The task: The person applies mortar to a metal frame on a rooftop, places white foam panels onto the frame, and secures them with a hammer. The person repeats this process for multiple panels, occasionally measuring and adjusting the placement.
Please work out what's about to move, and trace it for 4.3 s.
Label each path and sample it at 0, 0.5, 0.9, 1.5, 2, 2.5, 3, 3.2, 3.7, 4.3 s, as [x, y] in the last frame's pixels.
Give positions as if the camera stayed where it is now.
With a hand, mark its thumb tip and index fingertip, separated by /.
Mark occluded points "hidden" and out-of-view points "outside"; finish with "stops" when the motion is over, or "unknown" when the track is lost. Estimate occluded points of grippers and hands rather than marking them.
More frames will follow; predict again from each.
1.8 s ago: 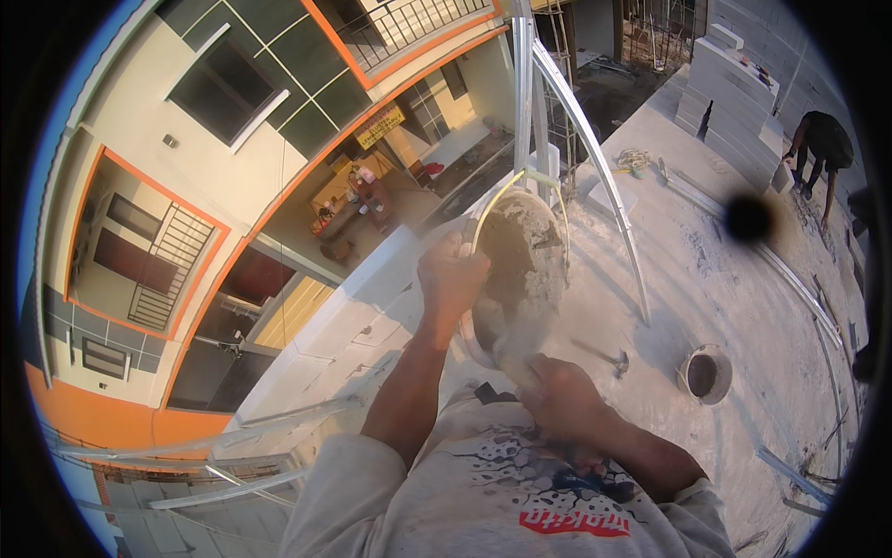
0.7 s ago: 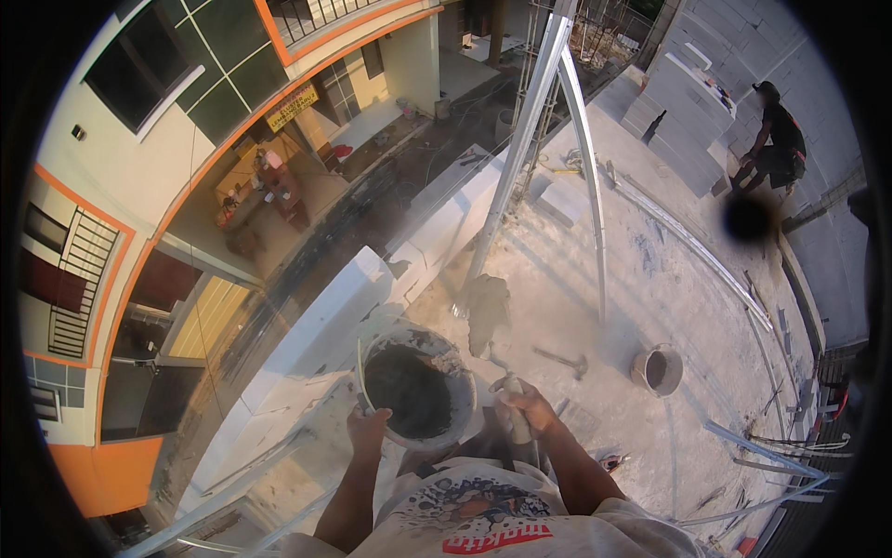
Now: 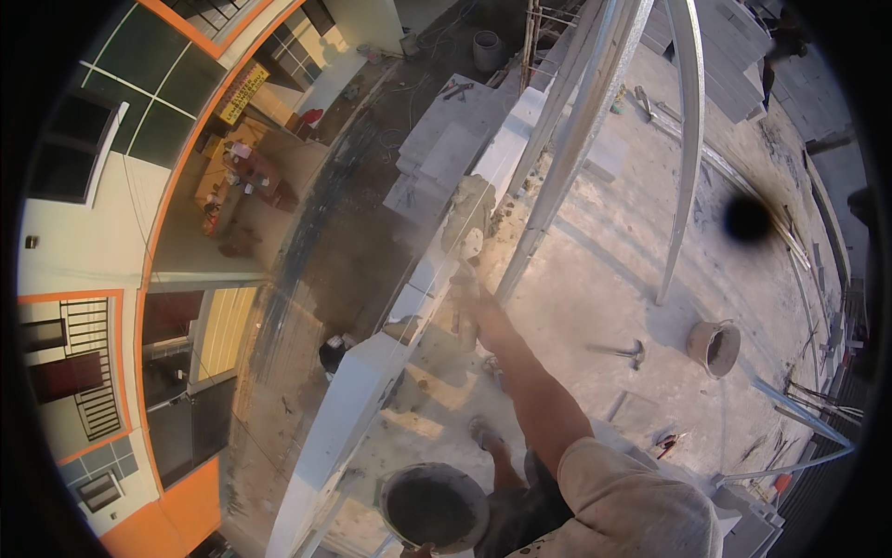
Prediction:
mortar bucket with yellow handle: [433, 508] [461, 470] [449, 471] [458, 474] [447, 480] [456, 476] [459, 462] [456, 465] [467, 458] [462, 448]
mortar trowel: [471, 237] [501, 145] [494, 204] [445, 352] [442, 273] [487, 329] [482, 347] [491, 321] [439, 336] [492, 257]
left hand: [431, 544]/[417, 542] [457, 512]/[445, 511] [446, 514]/[440, 509] [449, 516]/[438, 511] [442, 518]/[434, 514] [448, 513]/[442, 511] [454, 502]/[448, 500] [453, 502]/[446, 502] [460, 494]/[452, 494] [456, 487]/[447, 486]
right hand: [460, 300]/[462, 292] [481, 173]/[484, 178] [471, 233]/[471, 235] [435, 337]/[436, 335] [449, 314]/[458, 310] [504, 358]/[512, 348] [498, 375]/[509, 368] [504, 363]/[518, 356] [471, 367]/[472, 353] [509, 302]/[512, 290]

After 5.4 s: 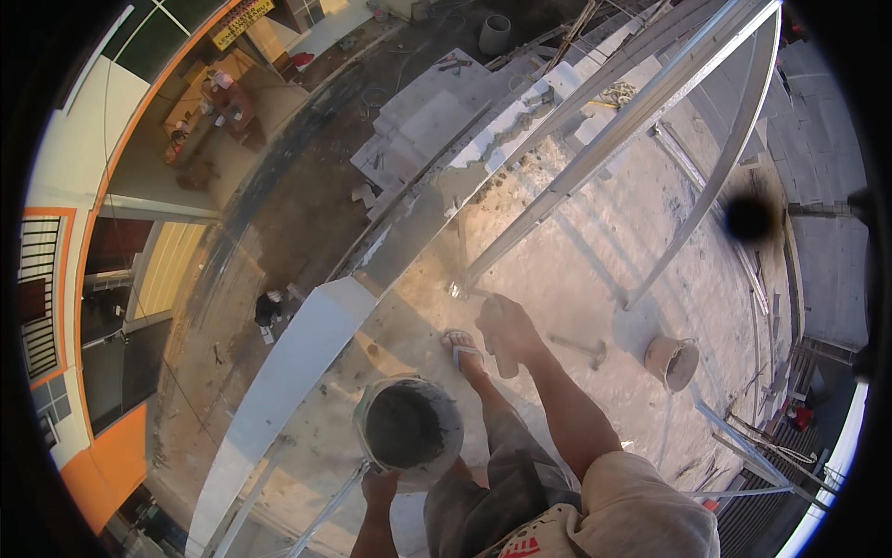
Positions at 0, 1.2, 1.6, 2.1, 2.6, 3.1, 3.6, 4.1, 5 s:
mortar bucket with yellow handle: [410, 430] [450, 401] [505, 380] [477, 372] [491, 367] [494, 368] [482, 372] [519, 440] [402, 548]
mortar trowel: [467, 289] [559, 136] [521, 160] [531, 122] [558, 186] [526, 193] [599, 291] [524, 392] outside
left hand: [395, 473]/[383, 467] [449, 448]/[435, 449] [503, 428]/[482, 431] [478, 418]/[463, 422] [489, 413]/[476, 417] [496, 412]/[484, 417] [480, 423]/[468, 426] [484, 484]/[471, 478] outside
right hand: [480, 321]/[480, 312] [568, 183]/[574, 171] [553, 192]/[560, 185] [574, 160]/[576, 154] [593, 231]/[593, 223] [575, 217]/[575, 209] [635, 322]/[634, 306] [563, 406]/[559, 399] [611, 557]/[584, 536]

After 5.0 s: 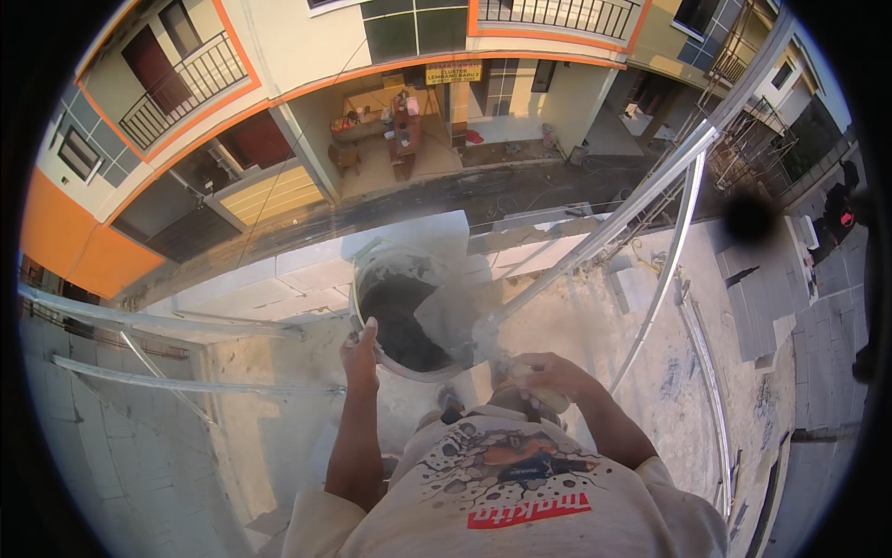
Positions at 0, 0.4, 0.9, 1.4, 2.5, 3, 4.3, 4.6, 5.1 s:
mortar bucket with yellow handle: [410, 310] [367, 350] [378, 399] [462, 365] [486, 349] [495, 342] [497, 339] [492, 346] [480, 325]
mortar trowel: [467, 332] [592, 331] [594, 241] [568, 245] [595, 233] [569, 222] [586, 244] [589, 280] [563, 314]
left hand: [372, 322]/[372, 327] [351, 367]/[351, 369] [365, 421]/[358, 430] [447, 386]/[440, 393] [475, 368]/[466, 373] [484, 359]/[472, 369] [486, 356]/[474, 365] [476, 364]/[461, 370] [460, 348]/[455, 356]
right hand: [521, 382]/[508, 373] [607, 372]/[598, 370] [608, 286]/[611, 274] [598, 256]/[587, 245] [609, 261]/[611, 253] [586, 252]/[588, 248] [585, 263]/[589, 273] [584, 302]/[589, 311] [591, 340]/[594, 334]

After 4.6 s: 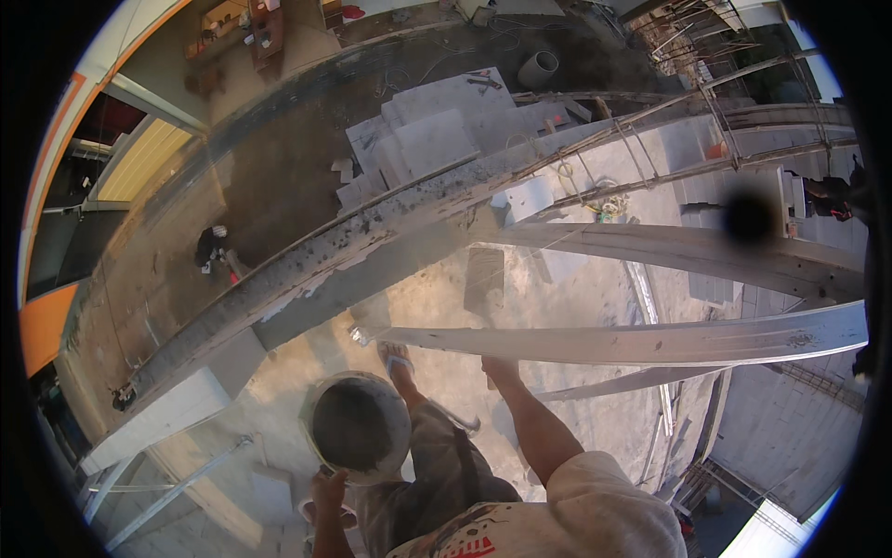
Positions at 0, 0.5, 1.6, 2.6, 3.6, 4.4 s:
mortar bucket with yellow handle: [357, 425] [314, 479] outside [264, 522] [289, 495] [297, 489]
mortar trowel: [485, 290] [410, 474] outside [261, 421] [247, 391] [238, 421]
left hand: [341, 473]/[330, 472] [312, 498]/[312, 499] outside [273, 552]/[272, 550] [289, 532]/[285, 527] [296, 526]/[291, 517]
right hand: [476, 339]/[487, 341] [476, 461]/[482, 444] outside [288, 411]/[298, 390] [270, 405]/[283, 379] [288, 435]/[291, 406]

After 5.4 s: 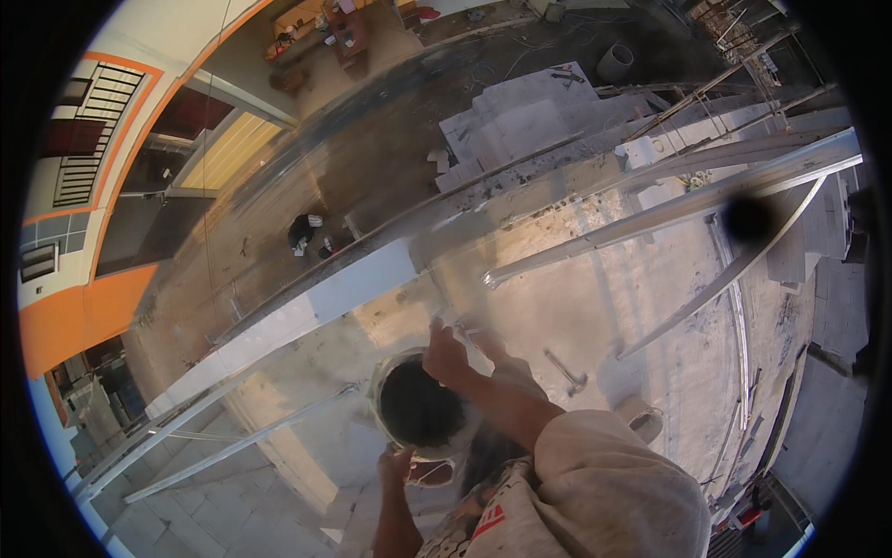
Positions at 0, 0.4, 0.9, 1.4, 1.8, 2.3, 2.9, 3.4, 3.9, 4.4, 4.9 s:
mortar bucket with yellow handle: [422, 405] [431, 400] [428, 423] [438, 444] [412, 387] [393, 379] stops
mortar trowel: [433, 301] [438, 356] [446, 420] [426, 429] [408, 371] [382, 361] [388, 350] stops
left hand: [412, 446]/[407, 446] [418, 447]/[412, 447] [443, 468]/[443, 463] [461, 467]/[457, 466] [516, 525]/[518, 526] [590, 502]/[600, 493] outside/[579, 557] outside outside [603, 538]/[604, 539] outside
right hand: [427, 350]/[434, 323] [487, 408]/[477, 384] [471, 441]/[456, 429] [408, 448]/[401, 448] [424, 395]/[420, 389] [401, 397]/[390, 390] [496, 507]/[503, 492] [509, 543]/[518, 530] outside outside [559, 534]/[538, 541]

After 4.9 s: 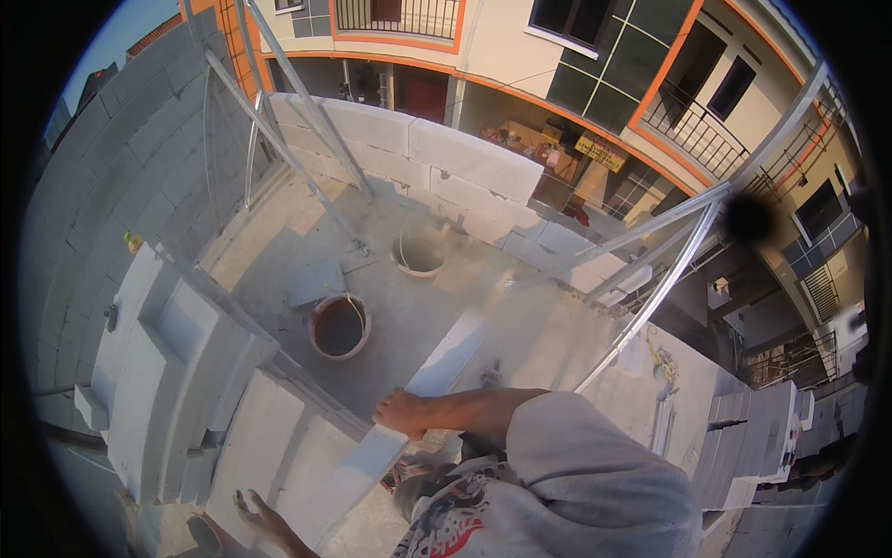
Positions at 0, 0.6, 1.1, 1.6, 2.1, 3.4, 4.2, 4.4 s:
white lightweight block: [397, 418] [573, 218] [573, 111] [603, 131] [587, 175] [570, 184] [584, 196] [584, 196]
left hand: [250, 494]/[235, 495] [446, 307]/[432, 243] [483, 141]/[484, 109] [562, 141]/[565, 122] [555, 176]/[550, 174] [548, 178]/[541, 179] stops
right hand: [414, 430]/[386, 416] [551, 261]/[534, 236] [588, 159]/[583, 138] [630, 176]/[629, 159] [616, 224]/[617, 210] [604, 229]/[606, 214] [648, 237]/[657, 247] [651, 239]/[659, 254]

